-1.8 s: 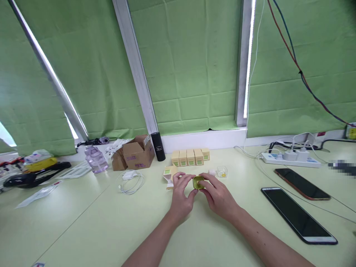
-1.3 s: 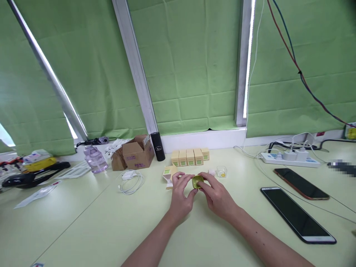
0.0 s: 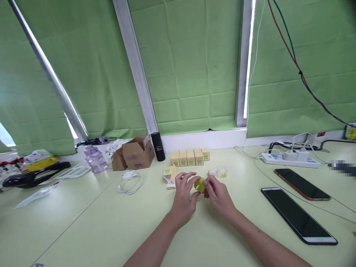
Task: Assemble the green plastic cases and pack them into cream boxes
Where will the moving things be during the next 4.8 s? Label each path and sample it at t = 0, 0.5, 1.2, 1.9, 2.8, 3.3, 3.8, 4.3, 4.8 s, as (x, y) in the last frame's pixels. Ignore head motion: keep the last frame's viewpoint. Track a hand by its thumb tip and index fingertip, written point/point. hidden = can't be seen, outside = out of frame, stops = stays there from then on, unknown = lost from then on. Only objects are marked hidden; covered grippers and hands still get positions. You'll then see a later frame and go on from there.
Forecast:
green plastic cap with loop: (200, 185) (197, 182) (191, 180) (191, 180) (192, 181) (191, 181) (193, 182) (195, 184) (196, 184)
small white plastic insert: (212, 172) (212, 172) (208, 173) (205, 174) (206, 179) (206, 178) (203, 180) (201, 182) (201, 183)
left hand: (195, 191)/(201, 180) (196, 189)/(195, 178) (193, 187)/(189, 176) (193, 187)/(188, 176) (194, 189)/(189, 177) (192, 188)/(189, 176) (193, 191)/(191, 177) (196, 192)/(194, 178) (197, 193)/(195, 180)
right hand: (204, 180)/(205, 189) (207, 182)/(207, 189) (215, 175)/(210, 171) (207, 173)/(205, 175) (204, 182)/(206, 176) (204, 182)/(205, 176) (201, 180)/(201, 178) (200, 181)/(199, 181) (201, 182)/(198, 183)

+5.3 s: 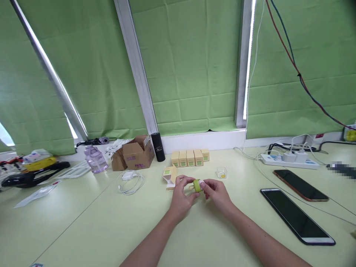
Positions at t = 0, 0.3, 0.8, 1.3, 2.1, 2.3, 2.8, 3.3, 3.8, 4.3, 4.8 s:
green plastic cap with loop: (197, 185) (197, 185) (198, 181) (194, 177) (194, 181) stops
left hand: (198, 194)/(196, 182) (197, 193)/(196, 182) (198, 187)/(197, 175) (192, 182)/(191, 172) (198, 184)/(198, 178) (198, 184)/(198, 178) (199, 184)/(197, 178) (201, 188)/(198, 175) (201, 186)/(199, 175) stops
right hand: (200, 182)/(198, 187) (200, 182)/(198, 183) (201, 180)/(200, 180) (197, 185)/(199, 183) (202, 189)/(194, 183) (202, 189)/(195, 183) (203, 189)/(196, 184) (203, 189)/(195, 179) (203, 188)/(195, 183) (203, 188)/(194, 183) (203, 189)/(199, 174)

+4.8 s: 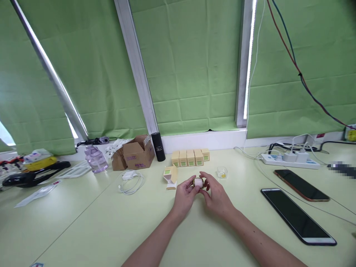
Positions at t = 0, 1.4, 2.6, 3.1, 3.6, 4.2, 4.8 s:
green plastic cap with loop: (195, 182) (199, 183) (191, 176) (191, 176) (189, 176) (188, 174) (190, 177)
small white plastic insert: (199, 182) hidden (195, 180) stops
clear plastic case with yellow spot: (222, 174) (222, 174) (222, 174) (222, 173) (214, 169) (204, 177) (198, 185)
left hand: (201, 185)/(197, 175) (193, 188)/(200, 178) (193, 178)/(191, 177) (191, 176)/(193, 179) (189, 175)/(192, 177) (187, 174)/(190, 176) (189, 175)/(192, 180)
right hand: (204, 189)/(199, 174) (202, 178)/(201, 179) (227, 175)/(225, 166) (225, 179)/(222, 175) (216, 168)/(220, 165) (209, 174)/(209, 170) (201, 184)/(203, 175)

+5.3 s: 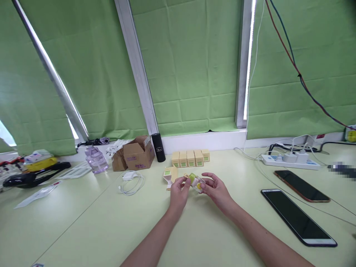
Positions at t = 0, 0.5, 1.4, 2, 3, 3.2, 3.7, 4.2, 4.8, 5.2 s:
green plastic cap with loop: (192, 178) (194, 179) (196, 181) (197, 179) (200, 176) (201, 177) (200, 179) (197, 182) (197, 189) (198, 189)
clear plastic case with yellow spot: (198, 185) (198, 186) (197, 189) (199, 185) (203, 180) (203, 181) (201, 184) (198, 187) (198, 194) (198, 196)
left hand: (190, 178)/(193, 180) (193, 179)/(194, 180) (193, 180)/(194, 178) (194, 181)/(193, 176) (197, 186)/(193, 175) (197, 186)/(193, 175) (197, 185)/(193, 175) (198, 188)/(195, 177) (197, 198)/(197, 185) (184, 181)/(182, 173)
right hand: (201, 184)/(202, 176) (201, 185)/(202, 176) (198, 192)/(200, 177) (200, 186)/(201, 175) (207, 180)/(203, 173) (206, 181)/(204, 175) (205, 183)/(206, 172) (204, 187)/(206, 172) (209, 183)/(210, 174) (209, 183)/(210, 174)

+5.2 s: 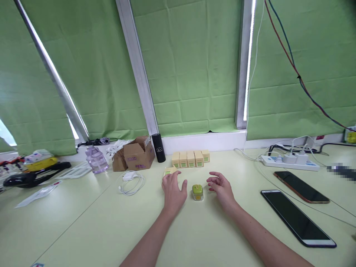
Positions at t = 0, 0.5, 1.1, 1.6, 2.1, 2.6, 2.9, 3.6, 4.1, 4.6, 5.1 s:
cream box with green label: (170, 171) (171, 174) (175, 172) (200, 173) (202, 172) (197, 185) (198, 186) (192, 184) (190, 179) (192, 175) (193, 176)
left hand: (184, 181)/(182, 174) (174, 181)/(169, 175) (174, 178)/(172, 168) (190, 184)/(194, 172) (191, 186)/(188, 173) (193, 188)/(193, 176) (192, 189)/(194, 181) (196, 191)/(189, 177) (187, 180)/(184, 168) (188, 177)/(183, 171) (189, 177)/(184, 172)
right hand: (209, 183)/(210, 174) (208, 182)/(209, 175) (206, 181)/(206, 175) (200, 182)/(201, 176) (205, 179)/(207, 172) (210, 191)/(203, 177) (210, 188)/(207, 172) (212, 186)/(210, 170) (211, 186)/(208, 171) (206, 190)/(200, 175) (206, 190)/(198, 179)

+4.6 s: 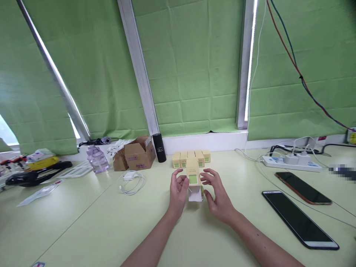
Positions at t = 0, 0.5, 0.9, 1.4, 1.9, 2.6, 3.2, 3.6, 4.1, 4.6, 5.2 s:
left hand: (188, 178)/(183, 171) (190, 178)/(185, 173) (189, 181)/(186, 171) (196, 187)/(193, 174) (195, 185)/(192, 175) (194, 184)/(193, 175) (195, 184)/(193, 176) (195, 184)/(193, 176) (195, 186)/(195, 174) (201, 196)/(195, 171) (195, 187)/(192, 175)
right hand: (206, 190)/(201, 176) (207, 190)/(198, 179) (207, 185)/(201, 175) (205, 186)/(200, 175) (204, 186)/(200, 175) (204, 186)/(201, 175) (204, 184)/(201, 175) (204, 183)/(201, 175) (205, 182)/(202, 175) (206, 180)/(203, 173) (205, 185)/(201, 176)

